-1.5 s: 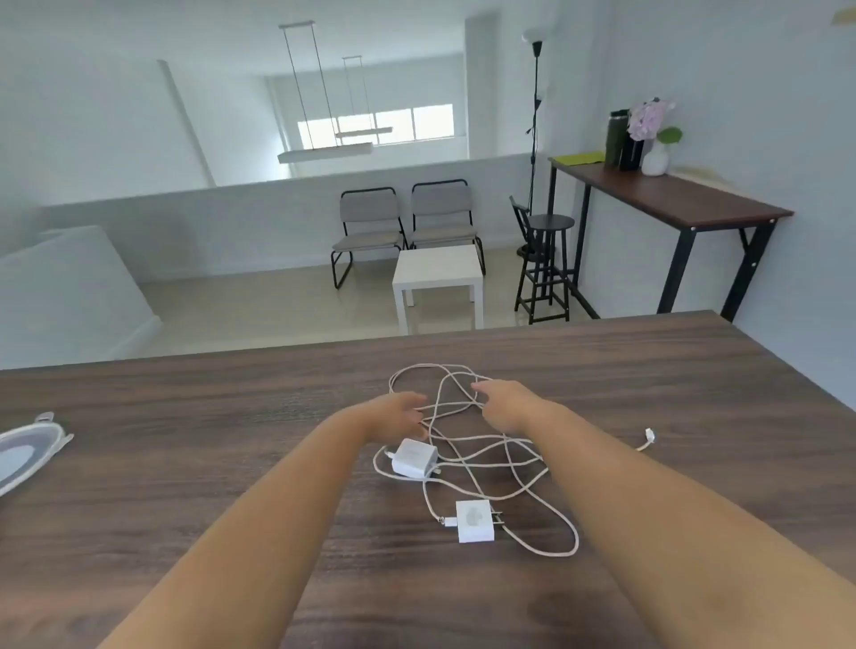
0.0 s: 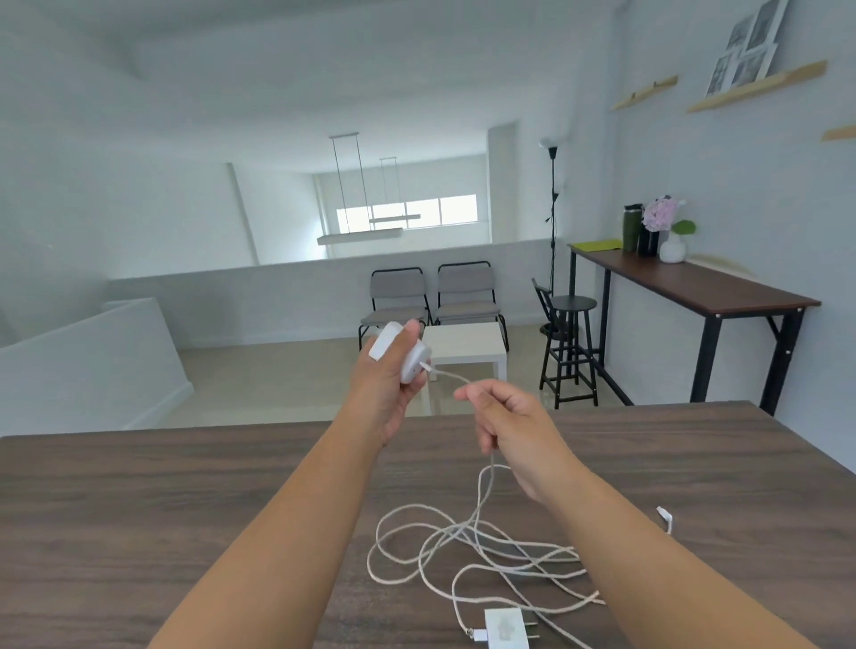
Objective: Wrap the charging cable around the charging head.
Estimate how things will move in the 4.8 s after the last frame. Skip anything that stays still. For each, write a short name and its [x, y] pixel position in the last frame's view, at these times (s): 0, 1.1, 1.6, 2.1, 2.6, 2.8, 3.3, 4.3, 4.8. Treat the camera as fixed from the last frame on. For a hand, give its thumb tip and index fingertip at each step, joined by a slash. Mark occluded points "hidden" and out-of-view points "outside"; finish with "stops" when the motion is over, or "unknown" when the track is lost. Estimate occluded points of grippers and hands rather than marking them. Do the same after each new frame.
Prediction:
white charging head with grey-white cable: [401, 353] [427, 394] [422, 396] [427, 419] [437, 460] [434, 450] [423, 417] [419, 454] [408, 470]
left hand: [415, 322]/[414, 330] [426, 388]/[425, 391] [405, 383]/[422, 388] [407, 405]/[432, 408] [438, 453]/[438, 428] [436, 453]/[433, 422] [430, 415]/[415, 395] [413, 437]/[425, 428] [411, 460]/[413, 427]
right hand: [472, 388]/[455, 397] [472, 410]/[476, 449] [458, 432]/[470, 467] [446, 448]/[466, 470] [471, 421]/[475, 451] [470, 419]/[459, 437] [458, 409]/[443, 416] [439, 435]/[450, 445] [423, 429]/[428, 447]

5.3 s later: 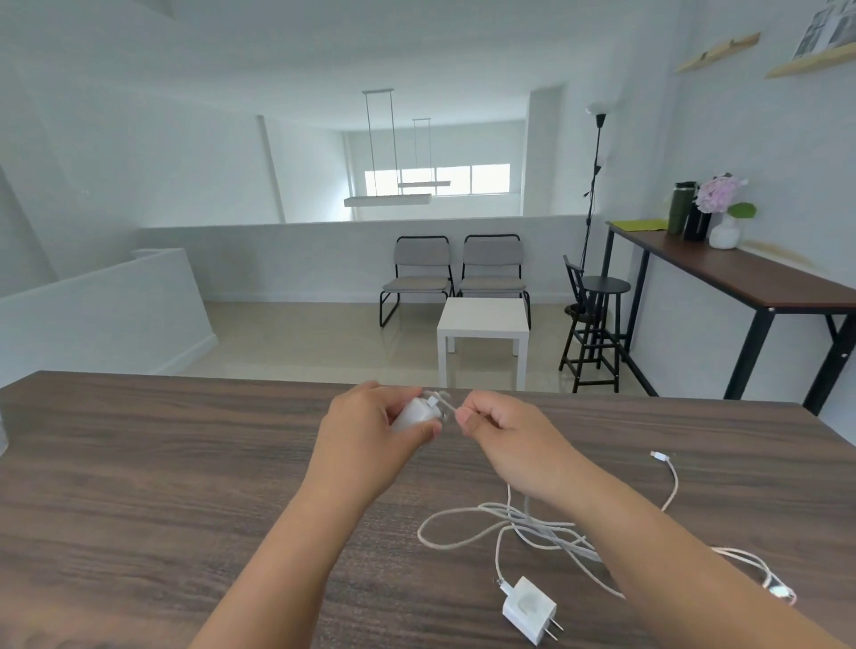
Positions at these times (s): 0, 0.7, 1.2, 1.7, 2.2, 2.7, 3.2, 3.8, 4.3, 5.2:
white charging head with grey-white cable: [420, 413] [439, 388] [445, 477] [424, 429] [447, 400] [469, 495] [430, 467] [414, 406] [414, 405] [435, 462]
left hand: [438, 422]/[433, 391] [423, 375]/[428, 376] [457, 464]/[454, 438] [425, 412]/[416, 404] [426, 386]/[442, 392] [473, 479]/[475, 456] [438, 460]/[425, 440] [392, 399]/[405, 396] [391, 394]/[405, 395] [435, 443]/[427, 432]
right hand: [459, 408]/[466, 434] [465, 439]/[469, 472] [462, 404]/[474, 429] [456, 418]/[450, 431] [479, 448]/[475, 461] [489, 462]/[493, 469] [455, 425]/[455, 434] [445, 452]/[447, 470] [443, 458]/[438, 483] [447, 459]/[458, 466]

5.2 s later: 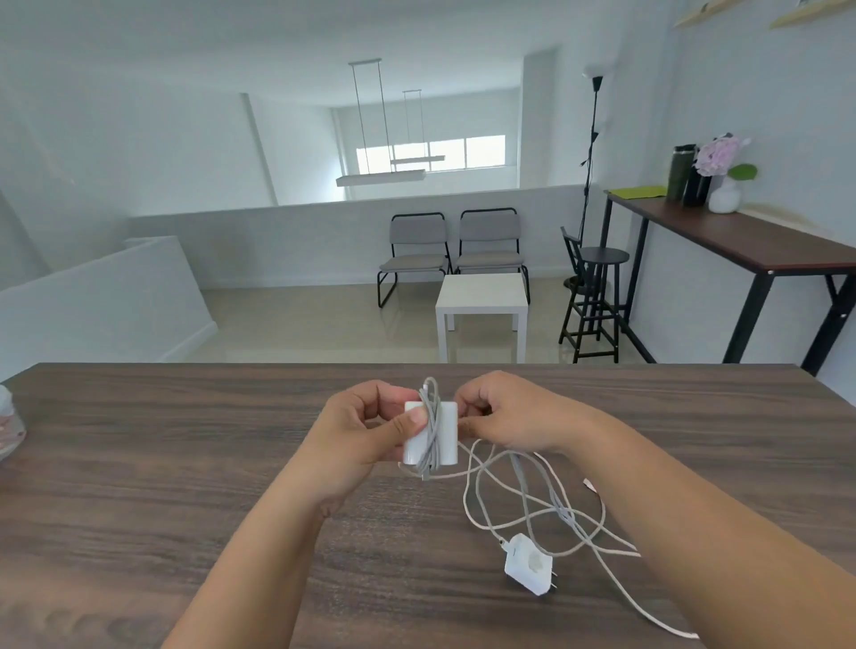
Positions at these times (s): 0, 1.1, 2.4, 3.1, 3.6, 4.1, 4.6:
white charging head with grey-white cable: [431, 432] [430, 345] [409, 280] [478, 272] [468, 312] [490, 382] [490, 410]
white square plug adapter with white cable: [528, 563] [515, 555] [527, 476] stops
left hand: [429, 413]/[422, 403] [424, 313]/[432, 322] [403, 256]/[403, 268] [475, 244]/[474, 256] [484, 312]/[456, 297] [495, 390]/[488, 349] [482, 418]/[478, 364]
right hand: [443, 429]/[454, 436] [468, 433]/[462, 432] [580, 449]/[565, 433] [496, 393]/[487, 380] [493, 347]/[492, 362] [518, 332]/[510, 337] [501, 345]/[491, 350]

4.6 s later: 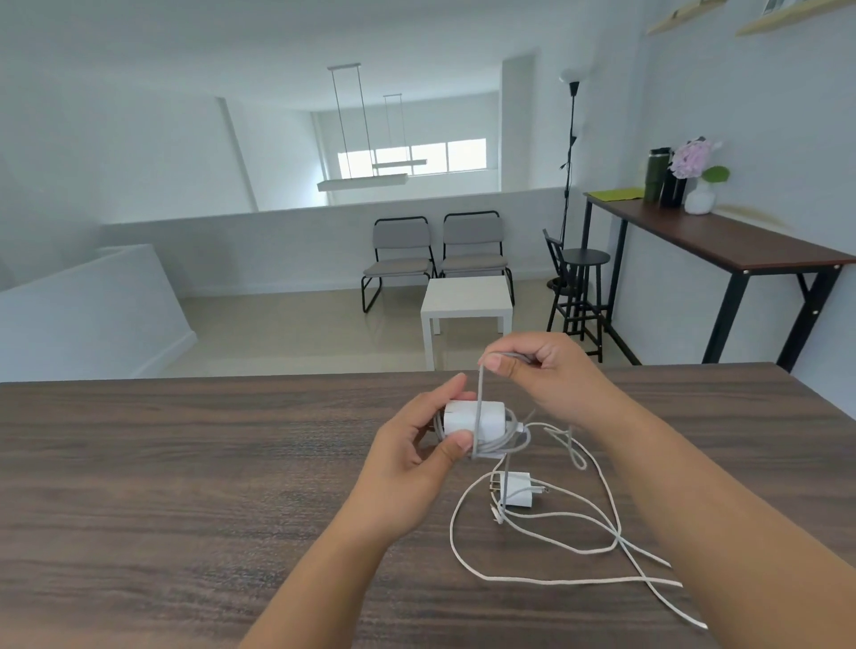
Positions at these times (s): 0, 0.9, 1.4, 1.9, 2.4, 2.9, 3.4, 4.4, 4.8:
white charging head with grey-white cable: [476, 427] [490, 432] [453, 403] [476, 445] [490, 430] [489, 449] [490, 449] [451, 397] [439, 351]
left hand: [468, 435]/[463, 379] [477, 439]/[474, 394] [457, 413]/[436, 377] [476, 459]/[459, 410] [484, 434]/[477, 397] [490, 462]/[486, 415] [503, 475]/[490, 422] [442, 403]/[450, 386] [421, 358]/[438, 350]
right hand: [486, 358]/[476, 363] [483, 401]/[475, 411] [492, 440]/[490, 453] [476, 415]/[481, 428] [506, 397]/[507, 412] [492, 408]/[492, 418] [514, 454]/[492, 463] [503, 466]/[500, 440] [452, 482]/[461, 448]

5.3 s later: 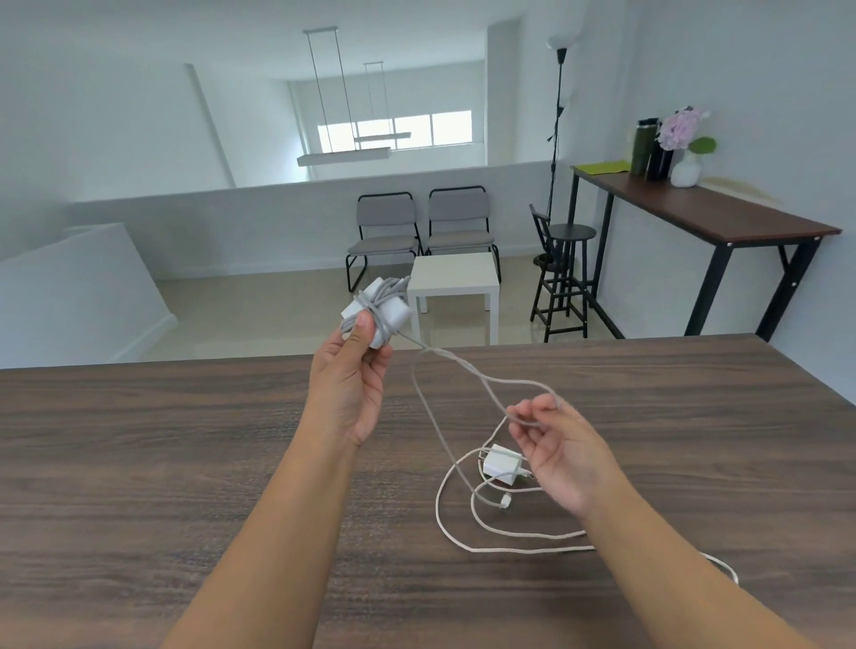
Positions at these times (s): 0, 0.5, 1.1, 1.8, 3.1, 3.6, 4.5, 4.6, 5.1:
white charging head with grey-white cable: [377, 312] [371, 333] [366, 354] [340, 380] [411, 382] [445, 384] [490, 455] [487, 444] [468, 403]
left hand: [365, 314]/[376, 307] [364, 334]/[368, 324] [363, 356]/[365, 345] [341, 377]/[341, 370] [418, 390]/[405, 369] [448, 392]/[435, 366] [484, 483]/[470, 418] [485, 470]/[471, 413] [456, 415]/[457, 387]
right hand: [528, 414]/[534, 408] [539, 403]/[527, 419] [538, 369]/[521, 358] [604, 369]/[601, 388] [518, 402]/[527, 425] [471, 430]/[471, 438] [478, 419]/[482, 437] [482, 435]/[478, 444] [477, 430]/[463, 441]

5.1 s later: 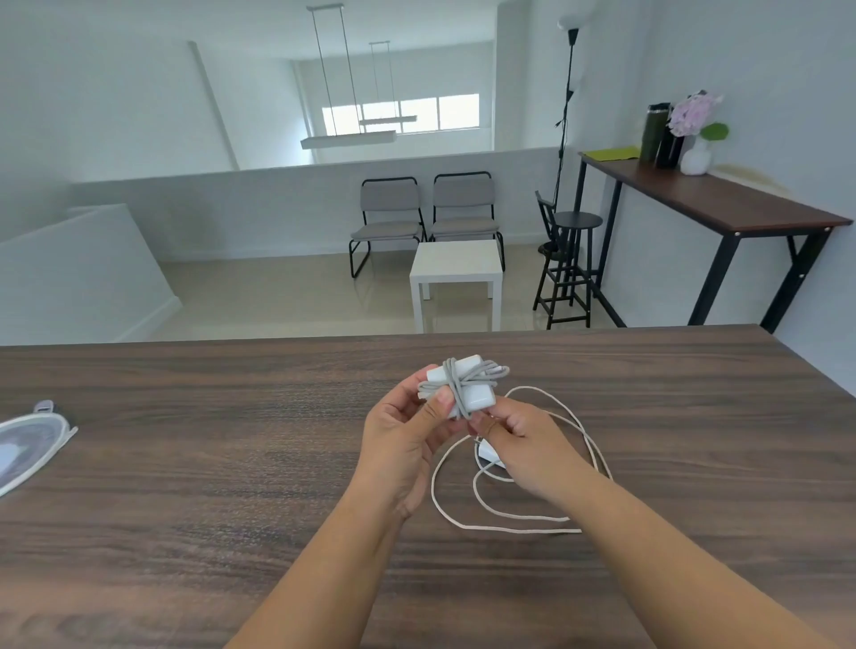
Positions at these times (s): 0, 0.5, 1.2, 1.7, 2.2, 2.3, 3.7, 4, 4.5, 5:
white charging head with grey-white cable: [461, 385] [465, 382] [464, 428] [492, 438] [470, 389] [467, 394] [488, 435] [496, 443] [490, 446] [490, 463]
left hand: [449, 396]/[451, 369] [450, 387]/[455, 366] [468, 441]/[460, 390] [483, 452]/[476, 403] [456, 394]/[450, 371] [454, 397]/[445, 375] [498, 454]/[477, 407] [472, 426]/[478, 417] [461, 433]/[470, 428] [467, 441]/[467, 444]
right hand: [470, 412]/[456, 423] [477, 409]/[464, 410] [479, 394]/[489, 402] [481, 403]/[486, 427] [484, 430]/[463, 421] [481, 438]/[462, 428] [498, 390]/[494, 416] [507, 394]/[501, 420] [501, 398]/[494, 422] [498, 407]/[500, 435]

